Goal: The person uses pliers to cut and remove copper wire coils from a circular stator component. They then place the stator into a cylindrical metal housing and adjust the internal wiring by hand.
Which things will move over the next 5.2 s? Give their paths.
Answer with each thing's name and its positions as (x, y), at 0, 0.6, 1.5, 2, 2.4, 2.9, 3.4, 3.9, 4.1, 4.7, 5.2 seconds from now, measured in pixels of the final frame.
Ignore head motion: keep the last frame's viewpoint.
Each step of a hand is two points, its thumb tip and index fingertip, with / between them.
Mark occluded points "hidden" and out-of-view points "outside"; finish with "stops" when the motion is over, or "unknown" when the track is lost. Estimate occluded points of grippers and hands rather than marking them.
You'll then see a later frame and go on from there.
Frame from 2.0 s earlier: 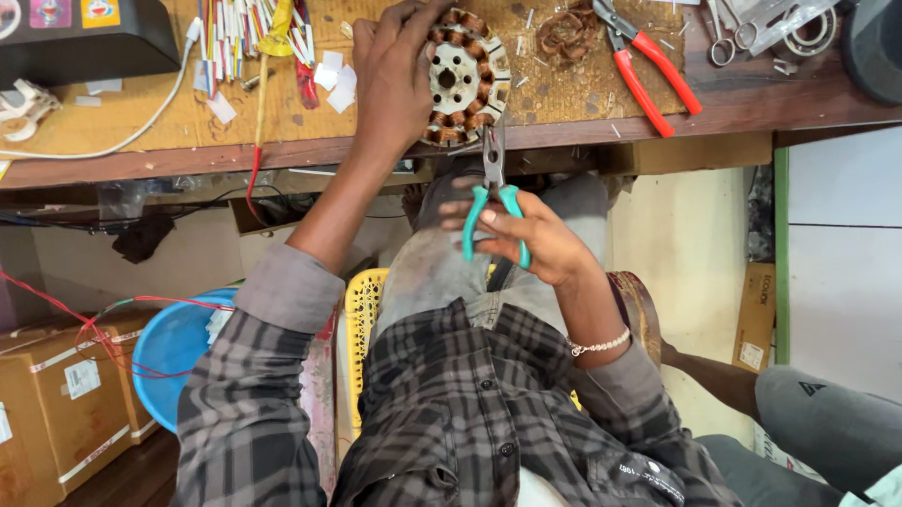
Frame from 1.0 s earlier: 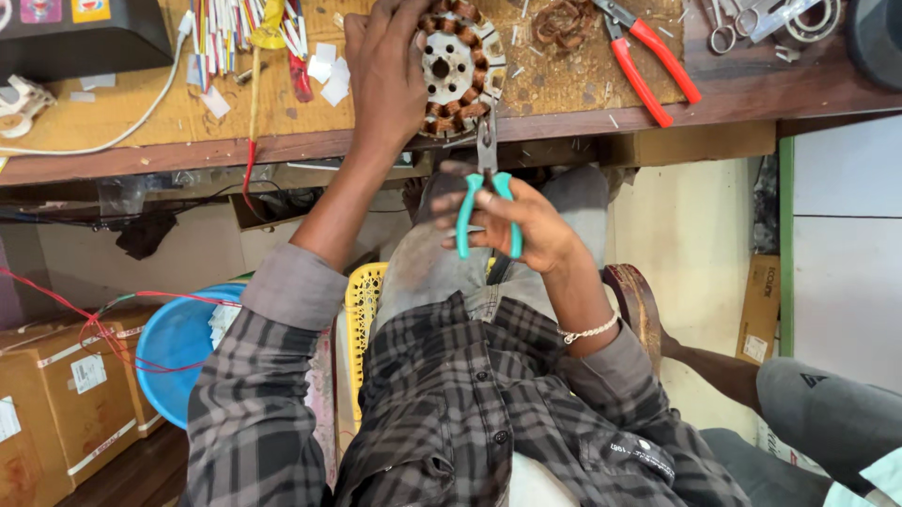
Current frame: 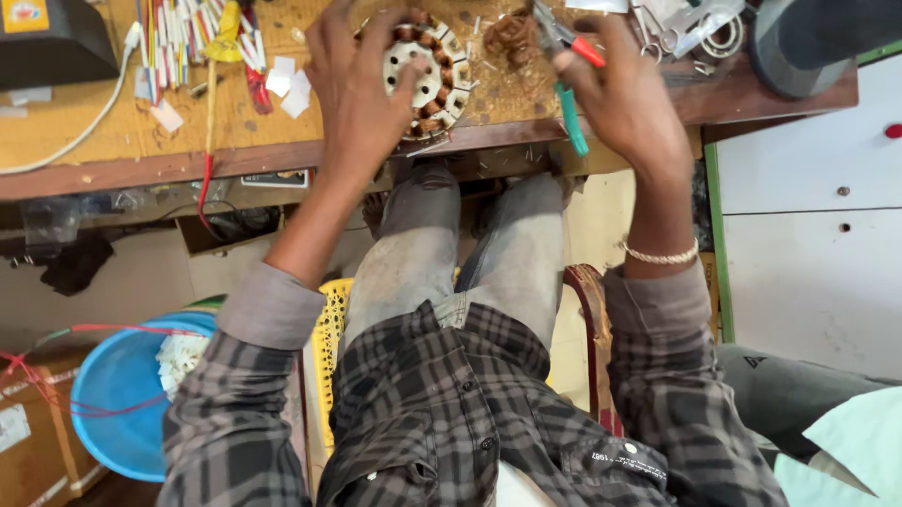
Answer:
teal-handled long-nose pliers: (561, 77) (574, 93) (472, 168) (474, 179) (450, 168) (547, 117) (510, 174) (483, 170) (474, 174) (468, 183) (469, 173)
left hand: (426, 69)/(406, 10) (442, 150)/(422, 58) (431, 152)/(437, 89) (429, 152)/(437, 92) (432, 150)/(440, 89) (444, 139)/(433, 77) (441, 150)/(421, 80) (424, 152)/(426, 93) (420, 152)/(421, 95) stops
right hand: (560, 60)/(584, 24) (587, 110)/(589, 84) (476, 182)/(491, 151) (480, 204)/(452, 203) (446, 180)/(461, 153) (526, 124)/(553, 137) (519, 187)/(526, 149) (489, 186)/(496, 157) (466, 192)/(474, 162) (449, 206)/(447, 205) (463, 185)/(434, 180)

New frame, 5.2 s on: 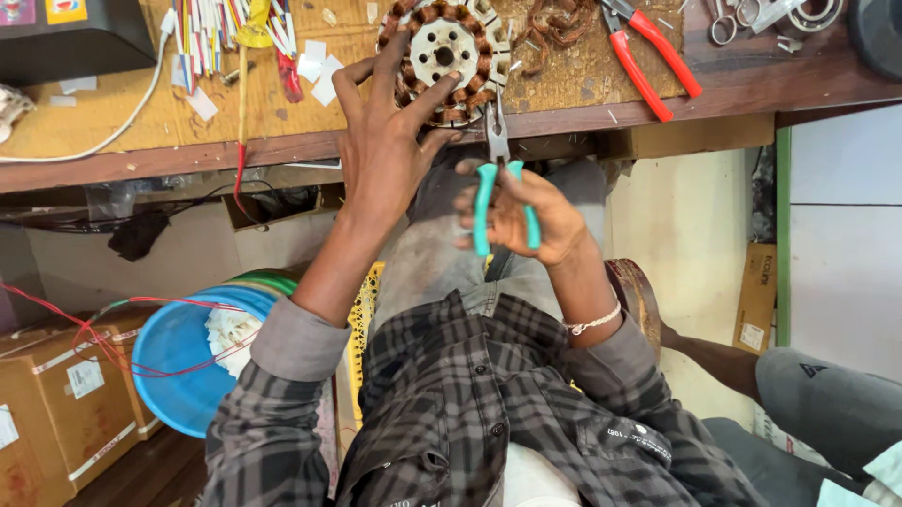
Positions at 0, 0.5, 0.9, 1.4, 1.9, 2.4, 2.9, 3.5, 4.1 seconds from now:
teal-handled long-nose pliers: (500, 166) (485, 157) (503, 162) (493, 160) (492, 161) (593, 57) (518, 175) (492, 163) (487, 175)
left hand: (447, 140)/(451, 81) (441, 135)/(452, 71) (446, 138)/(452, 81) (444, 137)/(452, 78) (441, 134)/(452, 75) (463, 129)/(443, 78) (444, 135)/(437, 85) stops
right hand: (494, 179)/(464, 173) (466, 168)/(482, 144) (495, 167)/(472, 175) (467, 176)/(480, 150) (467, 172)/(473, 167) (575, 64)/(608, 63) (517, 194)/(525, 151) (481, 181)/(501, 144) (477, 191)/(468, 198)

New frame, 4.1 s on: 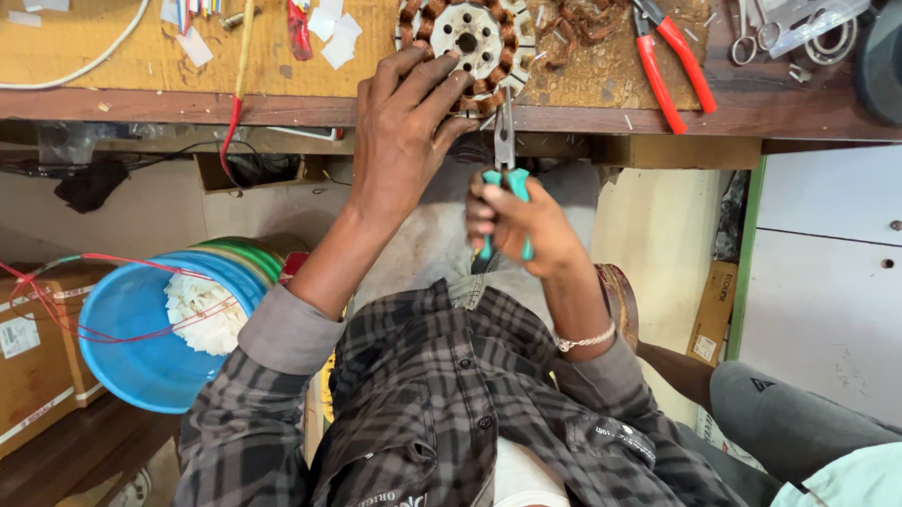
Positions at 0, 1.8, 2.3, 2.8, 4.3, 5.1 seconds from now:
teal-handled long-nose pliers: (505, 172) (514, 152) (503, 163) (493, 172) (507, 156) (503, 155)
left hand: (465, 126)/(461, 75) (485, 47)/(463, 32) unknown
right hand: (493, 187)/(483, 193) (498, 155)/(507, 150) (495, 178)/(466, 167) (473, 180)/(484, 170) (494, 175)/(505, 147) (486, 155)/(502, 148)

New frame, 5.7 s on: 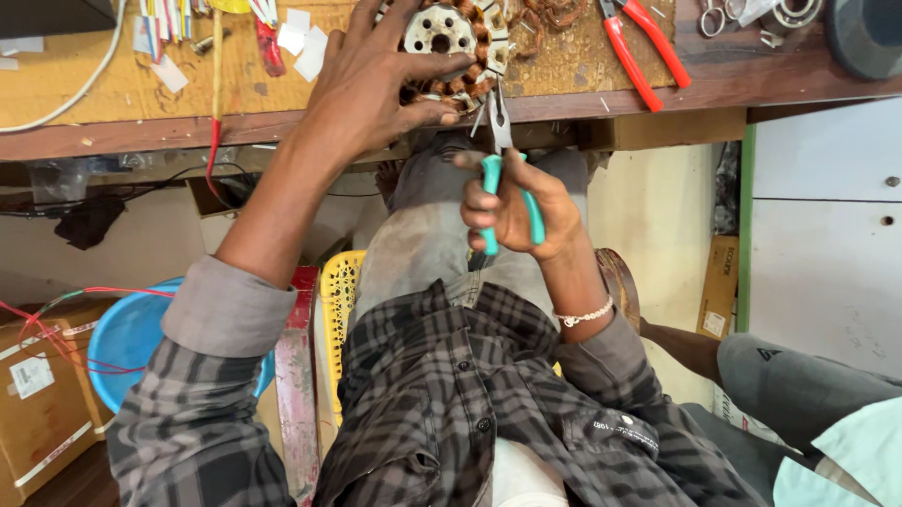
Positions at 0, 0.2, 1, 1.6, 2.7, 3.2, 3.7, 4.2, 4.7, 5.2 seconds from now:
teal-handled long-nose pliers: (505, 158) (494, 162) (598, 47) (502, 163) (478, 157) (480, 171) (514, 153) (544, 134) (498, 148) (489, 166)
round stator with copper windings: (440, 44) (440, 39) (442, 45) (420, 57) (426, 49) (422, 53) (420, 43) (427, 44) stops
curved copper wire coil: hidden hidden hidden (461, 102) (471, 98) (463, 101) (504, 72) (532, 75) (559, 78) (559, 78)
left hand: (447, 124)/(464, 59) (448, 125)/(465, 60) (473, 108)/(434, 27) (440, 135)/(438, 77) (438, 138)/(437, 81) (442, 139)/(440, 78) (442, 122)/(433, 68) (438, 126)/(441, 65) (442, 126)/(440, 71) (438, 124)/(439, 77)
right hand: (509, 155)/(459, 163) (471, 180)/(472, 182) (579, 50)/(618, 4) (505, 180)/(511, 140) (468, 180)/(482, 165) (478, 193)/(447, 179) (489, 163)/(498, 149) (545, 153)/(560, 115) (499, 159)/(509, 132) (496, 164)/(470, 170)

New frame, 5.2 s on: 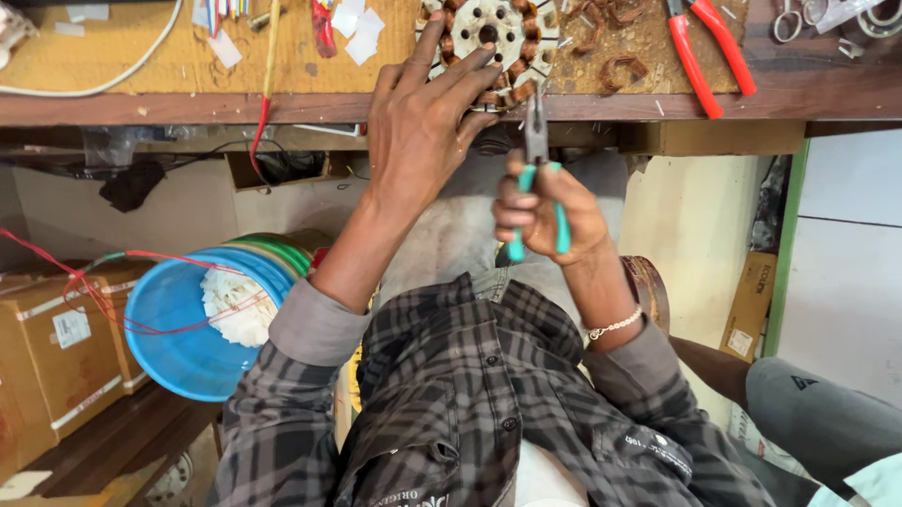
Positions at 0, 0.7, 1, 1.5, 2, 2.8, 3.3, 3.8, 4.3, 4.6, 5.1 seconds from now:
teal-handled long-nose pliers: (537, 166) (526, 166) (794, 242) (852, 407) (521, 190) (511, 171) (512, 169) (517, 169) (503, 162) (537, 163) (598, 131)
round stator with copper windings: (488, 34) (508, 41) (513, 37) (475, 44) (471, 36) (469, 33) (471, 33) (472, 43) (476, 47) (469, 37) (476, 36)
small copper wire coil: hidden hidden hidden hidden (492, 91) (492, 91) (492, 91) (494, 99) (500, 94) (531, 86) hidden
left hand: (486, 119)/(492, 71) (490, 124)/(505, 75) (500, 123)/(513, 78) (466, 114)/(470, 63) (462, 117)/(470, 70) (459, 122)/(466, 74) (465, 116)/(472, 72) (468, 123)/(476, 71) (467, 123)/(479, 71) (471, 118)/(473, 71) (473, 128)/(478, 74)
right hand: (545, 165)/(516, 169) (504, 175)/(521, 143) (744, 257)/(777, 193) (718, 268)/(720, 239) (513, 206)/(494, 178) (510, 184)/(483, 156) (488, 190)/(478, 167) (494, 188)/(491, 144) (489, 168)/(496, 147) (524, 170)/(509, 160) (583, 145)/(590, 102)

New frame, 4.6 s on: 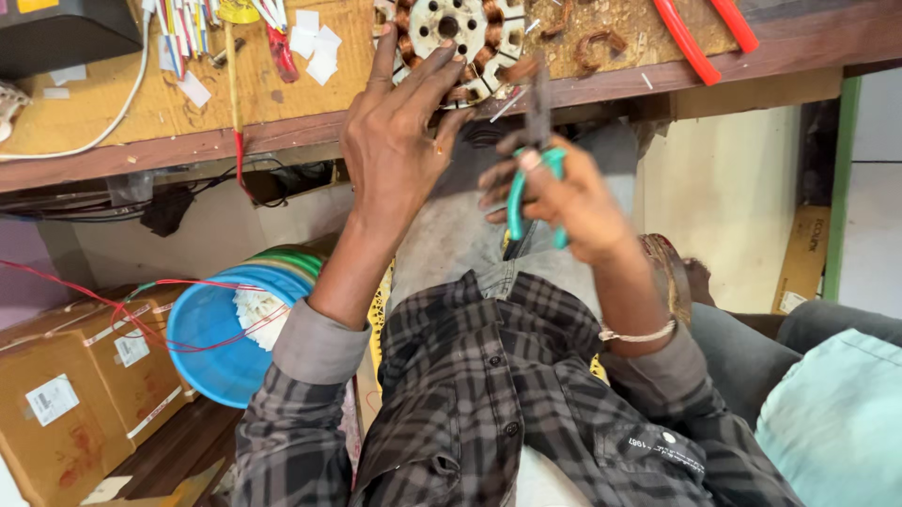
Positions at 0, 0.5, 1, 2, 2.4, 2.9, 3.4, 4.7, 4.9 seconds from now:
teal-handled long-nose pliers: (538, 149) (599, 108) (516, 136) (504, 135) (495, 146) (500, 146) (504, 149) (558, 35) (561, 80)
round stator with copper windings: (448, 27) (458, 23) (454, 11) outside (444, 14) (434, 16) (434, 30) (412, 26) (412, 26)
left hand: (464, 111)/(458, 62) (465, 122)/(462, 66) (457, 106)/(449, 56) (449, 89)/(435, 43) (453, 93)/(445, 50) (453, 100)/(443, 60) (451, 109)/(440, 72) (451, 170)/(434, 121) (448, 243)/(439, 227)
right hand: (525, 158)/(510, 149) (584, 126)/(588, 77) (515, 152)/(523, 114) (489, 174)/(492, 166) (476, 163)/(466, 142) (486, 157)/(503, 150) (492, 176)/(468, 143) (568, 27)/outside (576, 84)/(577, 53)

